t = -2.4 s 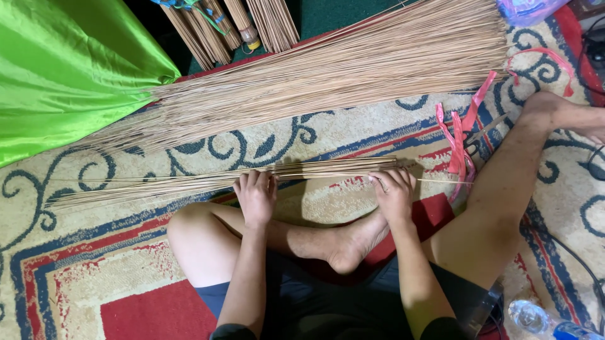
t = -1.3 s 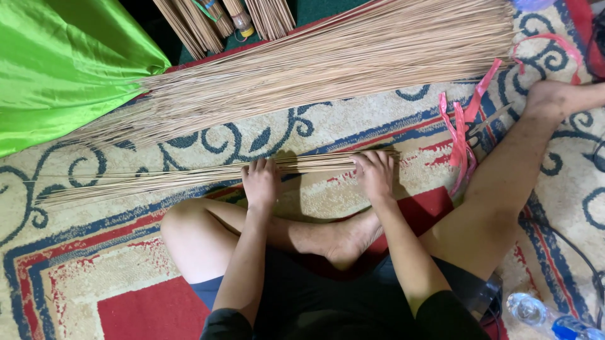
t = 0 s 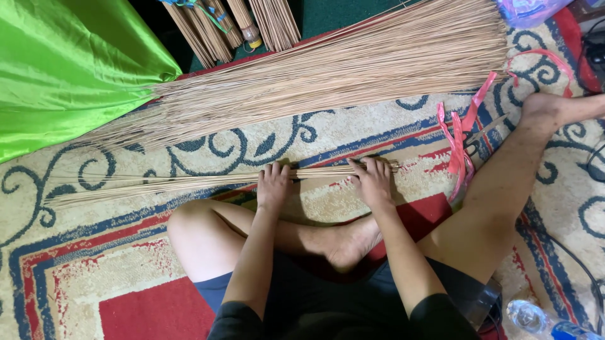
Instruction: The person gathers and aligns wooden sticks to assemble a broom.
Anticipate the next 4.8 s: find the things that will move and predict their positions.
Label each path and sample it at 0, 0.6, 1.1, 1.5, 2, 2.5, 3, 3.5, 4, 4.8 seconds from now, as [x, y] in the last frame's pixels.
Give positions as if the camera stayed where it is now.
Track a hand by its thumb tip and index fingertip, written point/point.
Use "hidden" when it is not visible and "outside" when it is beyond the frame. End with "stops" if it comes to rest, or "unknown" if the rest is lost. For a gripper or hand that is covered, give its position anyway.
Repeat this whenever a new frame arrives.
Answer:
single thin wooden stick: hidden hidden [295, 114] [294, 130] [268, 128] [222, 179] [219, 194] [225, 192] [238, 189] [268, 185]
left hand: [290, 184]/[285, 170] [290, 134]/[281, 110] [286, 136]/[281, 116] [284, 142]/[279, 128] [250, 134]/[248, 136] [242, 174]/[237, 179] [271, 184]/[266, 185] [286, 183]/[280, 184] [290, 185]/[286, 187] [287, 182]/[282, 183]
right hand: [351, 178]/[349, 162] [346, 134]/[347, 109] [341, 132]/[350, 111] [353, 127]/[357, 118] [354, 122]/[351, 118] [372, 162]/[370, 160] [367, 181]/[368, 178] [361, 184]/[362, 183] [356, 185]/[356, 184] [368, 179]/[368, 178]

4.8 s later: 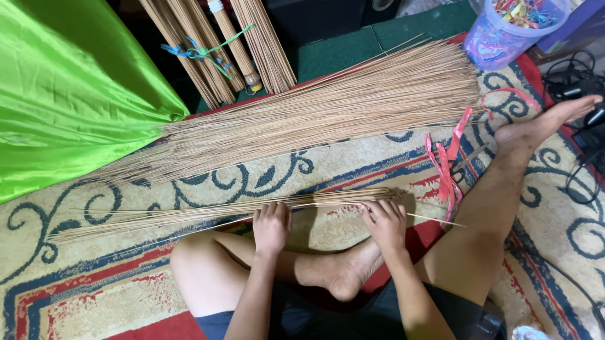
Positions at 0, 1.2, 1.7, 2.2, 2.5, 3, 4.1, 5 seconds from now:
single thin wooden stick: [269, 213] [339, 203] [361, 199] [383, 208] [358, 207] [354, 211] [354, 212] [360, 211]
right hand: [363, 206]/[363, 205] [364, 204]/[365, 203] [379, 203]/[379, 200] [358, 208]/[358, 206] [357, 206]/[357, 207] [337, 213]/[339, 214] [340, 213]/[340, 212] [345, 212]/[344, 211]

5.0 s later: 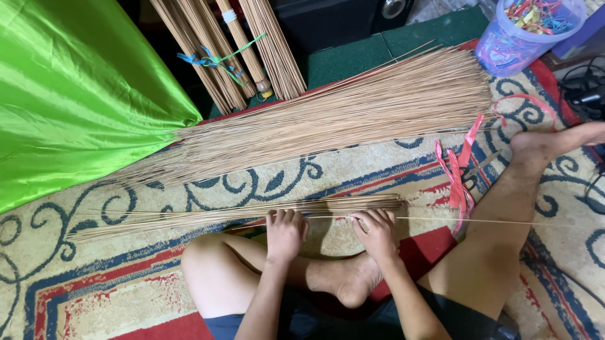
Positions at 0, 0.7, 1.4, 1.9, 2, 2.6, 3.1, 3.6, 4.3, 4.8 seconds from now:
single thin wooden stick: [369, 217] [347, 211] [309, 217] [277, 217] [257, 218] [234, 222] stops
left hand: [304, 223]/[299, 222] [285, 214]/[279, 216] [306, 220]/[300, 221] [302, 219]/[294, 219] [287, 214]/[278, 217] [291, 215]/[283, 218] [299, 218]/[291, 219] [303, 221]/[297, 220] [295, 219]/[290, 218] [292, 216]/[287, 215]
right hand: [353, 218]/[353, 217] [377, 213]/[376, 210] [362, 219]/[360, 217] [364, 218]/[363, 216] [378, 213]/[378, 210] [377, 215]/[375, 212] [374, 217]/[373, 215] [365, 221]/[364, 219] stops

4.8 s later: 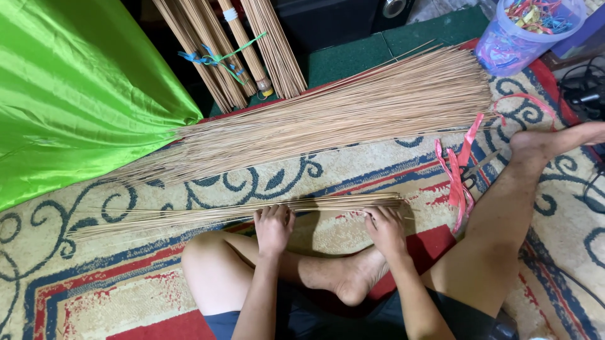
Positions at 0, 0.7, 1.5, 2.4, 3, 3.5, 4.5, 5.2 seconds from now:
left hand: [291, 213]/[287, 212] [290, 203]/[287, 203] [305, 214]/[295, 206] [297, 210]/[293, 209] [297, 212]/[292, 209] [290, 210]/[288, 209] [292, 210]/[289, 212] [298, 209]/[296, 211]
right hand: [365, 215]/[364, 212] [361, 203]/[356, 198] [353, 213]/[355, 200] [351, 214]/[356, 209] [349, 213]/[355, 210] [358, 210]/[362, 202] [402, 198]/[388, 192] [415, 196]/[407, 188]

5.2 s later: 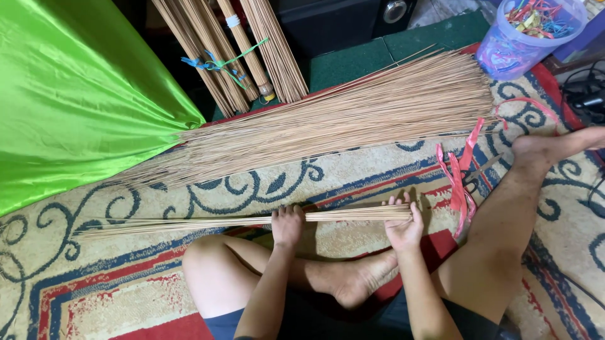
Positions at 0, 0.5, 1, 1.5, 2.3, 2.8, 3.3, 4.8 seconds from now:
left hand: [298, 214]/[296, 216] [284, 221]/[282, 220] [285, 215]/[277, 211] [286, 209]/[275, 205] [290, 214]/[284, 211] [299, 231]/[296, 219] [292, 218]/[287, 218] [301, 220]/[285, 213]
right hand: [415, 202]/[407, 194] [419, 205]/[415, 224] [404, 201]/[393, 200] [420, 204]/[411, 198] [410, 202]/[404, 191] [424, 206]/[419, 225] [410, 199]/[393, 197] [385, 203]/[383, 194]

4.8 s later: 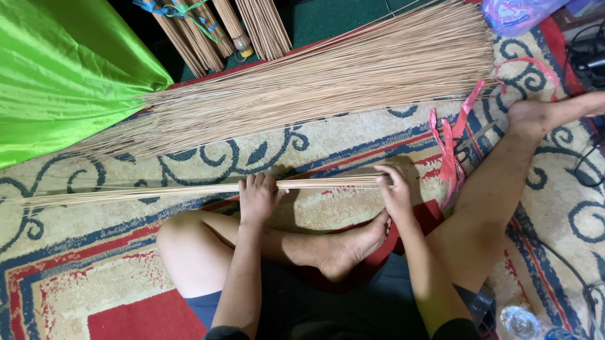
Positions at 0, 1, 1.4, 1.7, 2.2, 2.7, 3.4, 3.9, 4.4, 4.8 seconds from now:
left hand: [287, 194]/[269, 186] [300, 194]/[276, 191] stops
right hand: [376, 176]/[374, 166] [409, 168]/[386, 165] [401, 172]/[396, 160] [392, 175]/[389, 165] [390, 176]/[394, 167] [395, 177]/[399, 170] [389, 180]/[393, 172] [391, 179]/[394, 174] [389, 182]/[391, 172] [389, 183]/[391, 177]

